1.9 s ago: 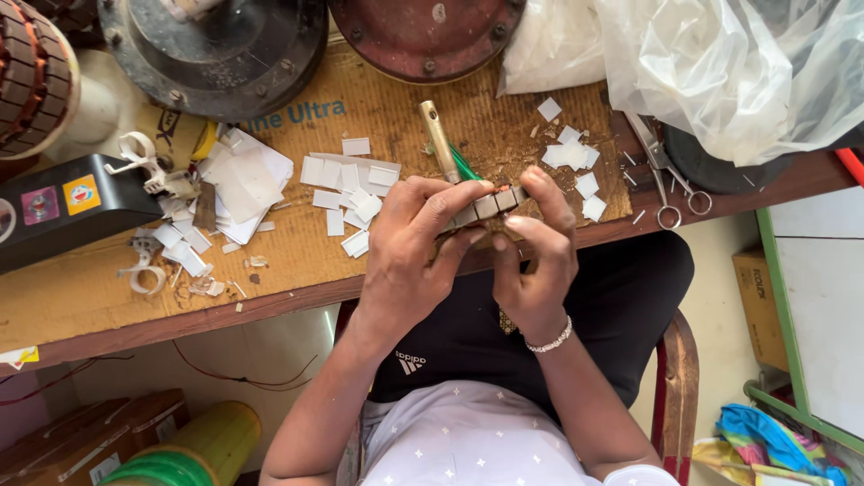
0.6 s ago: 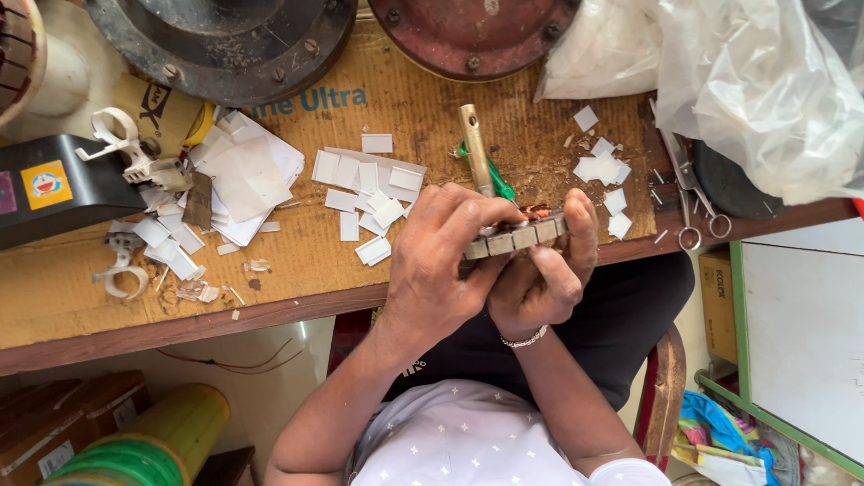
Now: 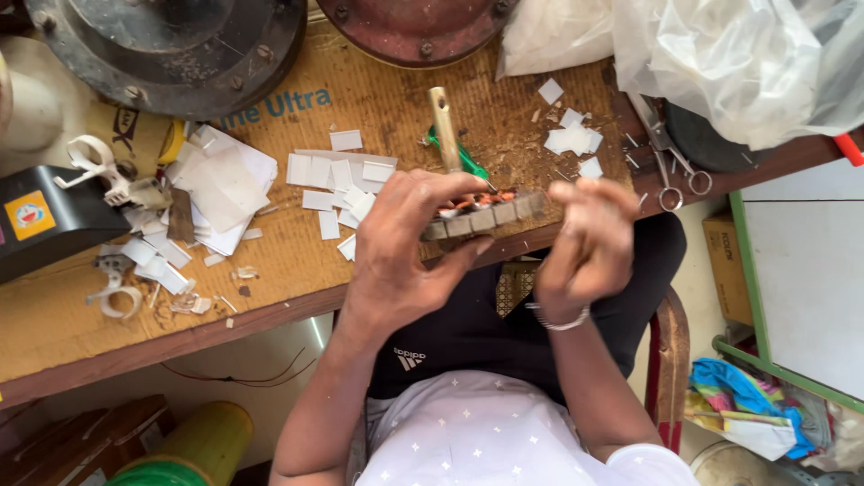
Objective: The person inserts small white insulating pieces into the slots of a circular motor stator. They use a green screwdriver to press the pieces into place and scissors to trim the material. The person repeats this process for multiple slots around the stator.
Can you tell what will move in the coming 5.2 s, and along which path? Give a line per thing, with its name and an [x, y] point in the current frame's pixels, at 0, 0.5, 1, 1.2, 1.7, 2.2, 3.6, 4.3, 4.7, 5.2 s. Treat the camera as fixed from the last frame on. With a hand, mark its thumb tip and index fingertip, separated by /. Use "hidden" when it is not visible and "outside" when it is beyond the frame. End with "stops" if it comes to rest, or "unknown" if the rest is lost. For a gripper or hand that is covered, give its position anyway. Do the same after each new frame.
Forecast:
circular motor stator with shaft: [482, 215] [471, 232] [467, 230] [468, 230] [482, 229] [479, 227] [488, 222] [491, 214] [489, 217] [492, 208]
green screwdriver: [468, 162] [468, 162] [583, 140] [772, 203] [678, 296] [630, 257] [592, 289] [577, 246] [574, 319] [550, 321]
left hand: [480, 242]/[475, 187] [464, 254]/[431, 199] [459, 256]/[450, 220] [460, 250]/[454, 213] [477, 252]/[472, 212] [481, 248]/[473, 209] [500, 239]/[489, 200] [496, 237]/[496, 196] [479, 242]/[478, 201] [488, 234]/[480, 193]
right hand: [578, 210]/[574, 212] [489, 182]/[489, 131] [602, 172]/[598, 101] [737, 230]/[705, 152] [621, 283]/[722, 171] [572, 243]/[722, 184] [568, 262]/[666, 244] [550, 217]/[639, 167] [566, 290]/[639, 260] [534, 281]/[603, 284]

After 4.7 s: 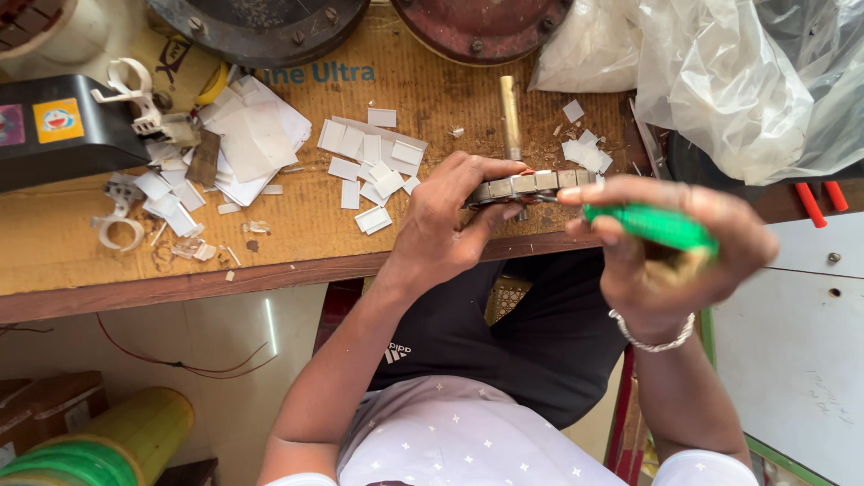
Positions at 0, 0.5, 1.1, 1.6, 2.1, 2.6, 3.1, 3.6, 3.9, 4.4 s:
circular motor stator with shaft: [527, 185] [531, 176] [535, 177] [513, 163] [504, 181] [489, 168] [492, 155] [520, 179] [519, 181] [527, 164]
green screwdriver: [632, 221] [603, 234] [709, 192] [731, 203] [647, 189] [620, 207] [680, 201] [675, 197] [658, 201] [633, 230]
left hand: [512, 210]/[521, 166] [521, 203]/[525, 158] [528, 204]/[526, 131] [504, 183]/[498, 138] [501, 204]/[506, 161] [487, 188]/[490, 149] [490, 186]/[480, 113] [500, 195]/[524, 150] [507, 199]/[528, 154] [516, 181]/[537, 137]
right hand: [609, 225]/[682, 190] [574, 226]/[646, 216] [693, 194]/[719, 161] [732, 199]/[741, 172] [612, 195]/[644, 151] [582, 210]/[612, 171] [644, 216]/[660, 169] [643, 206]/[691, 152] [622, 208]/[663, 169] [577, 215]/[619, 199]

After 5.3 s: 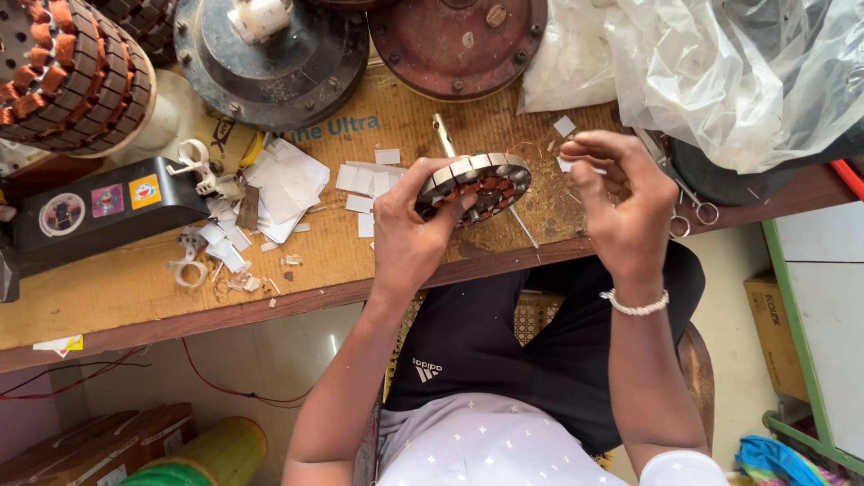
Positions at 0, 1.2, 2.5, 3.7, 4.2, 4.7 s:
circular motor stator with shaft: [474, 186] [476, 192] [482, 205] [483, 207] [478, 197] [487, 202]
left hand: [472, 196]/[463, 162] [476, 202]/[471, 163] [481, 218]/[484, 177] [477, 219]/[484, 181] [477, 212]/[474, 163] [487, 217]/[482, 175]
right hand: [565, 159]/[574, 131] [563, 242]/[564, 231] [569, 234]/[529, 226] [552, 217]/[558, 214] [520, 274]/[528, 262] [482, 297]/[486, 289]

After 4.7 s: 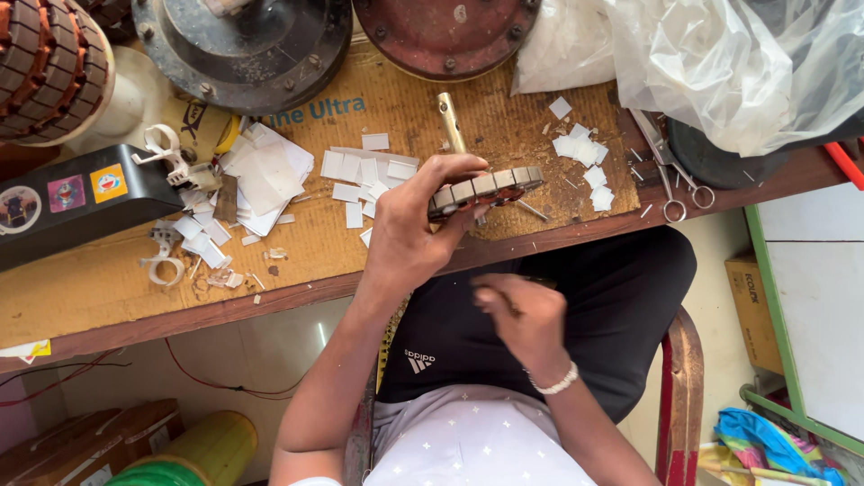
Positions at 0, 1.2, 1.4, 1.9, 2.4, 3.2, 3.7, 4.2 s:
circular motor stator with shaft: [483, 190] [473, 192] [477, 195] [469, 172] [478, 174] stops
metal scissors: [663, 157] [663, 157] [663, 157] [663, 157] [663, 157] [658, 185] [664, 190] [673, 200]
left hand: [485, 208]/[479, 163] [470, 207]/[485, 167] [465, 209]/[488, 168] [466, 185]/[459, 139] [466, 195]/[457, 182] [547, 255]/[548, 216] [548, 255]/[559, 220] [555, 256]/[570, 214]
right hand: [479, 289]/[483, 280] [493, 191]/[497, 206] [496, 191]/[504, 209] [622, 237]/[598, 229] [675, 222]/[699, 210] [666, 236]/[692, 202] [673, 240]/[730, 195] [667, 246]/[719, 209]

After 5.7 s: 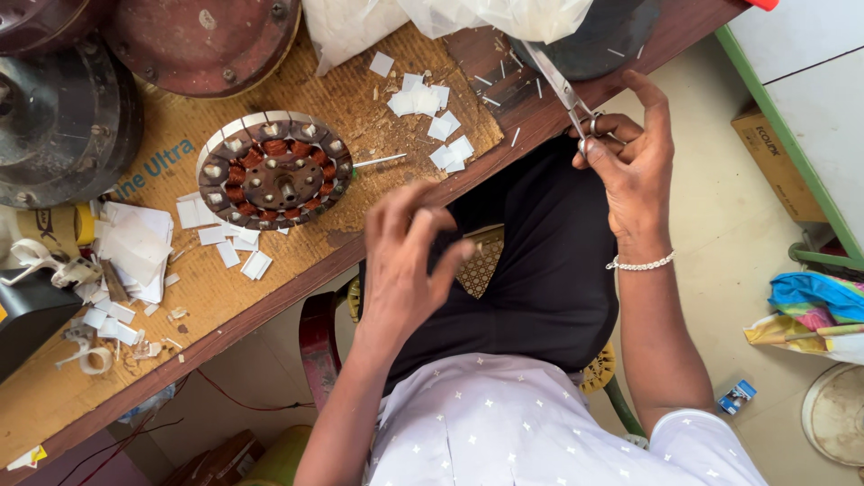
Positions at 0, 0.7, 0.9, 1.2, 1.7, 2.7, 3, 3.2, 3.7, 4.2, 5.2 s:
metal scissors: [570, 99] [568, 113] [536, 209] [491, 251] [486, 255] [487, 254] [486, 251] [491, 252] [535, 216] [492, 249] [497, 254]
small white insulating piece: [443, 159] [416, 192] [409, 201] [436, 208] [441, 220] [445, 218] [447, 217] [443, 212] [434, 197] [445, 211] [451, 215]
left hand: [473, 245]/[447, 220] [435, 213]/[432, 203] [405, 205]/[405, 197] [431, 213]/[431, 196] [433, 220]/[436, 217] [436, 215]/[441, 212] [438, 215]/[445, 214] [435, 209]/[439, 209] [432, 206]/[425, 178] [436, 207]/[436, 200] [443, 205]/[446, 203]
right hand: [583, 139]/[625, 75] [579, 171]/[604, 102] [520, 262]/[517, 236] [484, 323]/[472, 271] [502, 325]/[481, 281] [504, 324]/[485, 280] [502, 324]/[484, 283] [508, 323]/[496, 289] [515, 296]/[500, 232] [501, 325]/[480, 272] [501, 323]/[496, 296]

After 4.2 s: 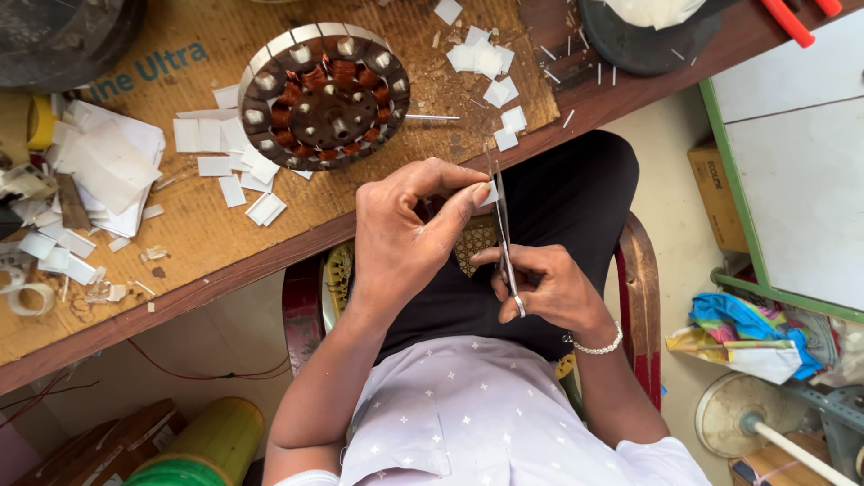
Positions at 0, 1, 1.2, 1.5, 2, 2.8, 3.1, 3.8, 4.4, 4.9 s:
metal scissors: [505, 243] [503, 249] [540, 226] [612, 114] [563, 54] [576, 37] stops
small white insulating piece: [489, 193] [485, 199] [492, 183] [489, 211] [472, 229] [439, 196] [412, 184] [457, 186] [454, 198] [445, 224]
left hand: [478, 188]/[477, 180] [477, 187]/[478, 186] [481, 177]/[484, 179] [478, 210]/[477, 210] [462, 232]/[469, 224] [432, 206]/[434, 202] [410, 190]/[407, 187] [435, 197]/[435, 181] [448, 220]/[439, 207] [438, 232]/[436, 224]
right hand: [495, 321]/[479, 264] [491, 319]/[485, 291] [511, 298]/[510, 275] [599, 194]/[612, 145] [616, 70]/[605, 44] [443, 206]/[446, 191] [418, 192]/[425, 171] [457, 203]/[466, 157] [457, 199]/[467, 184] [444, 229]/[452, 216]

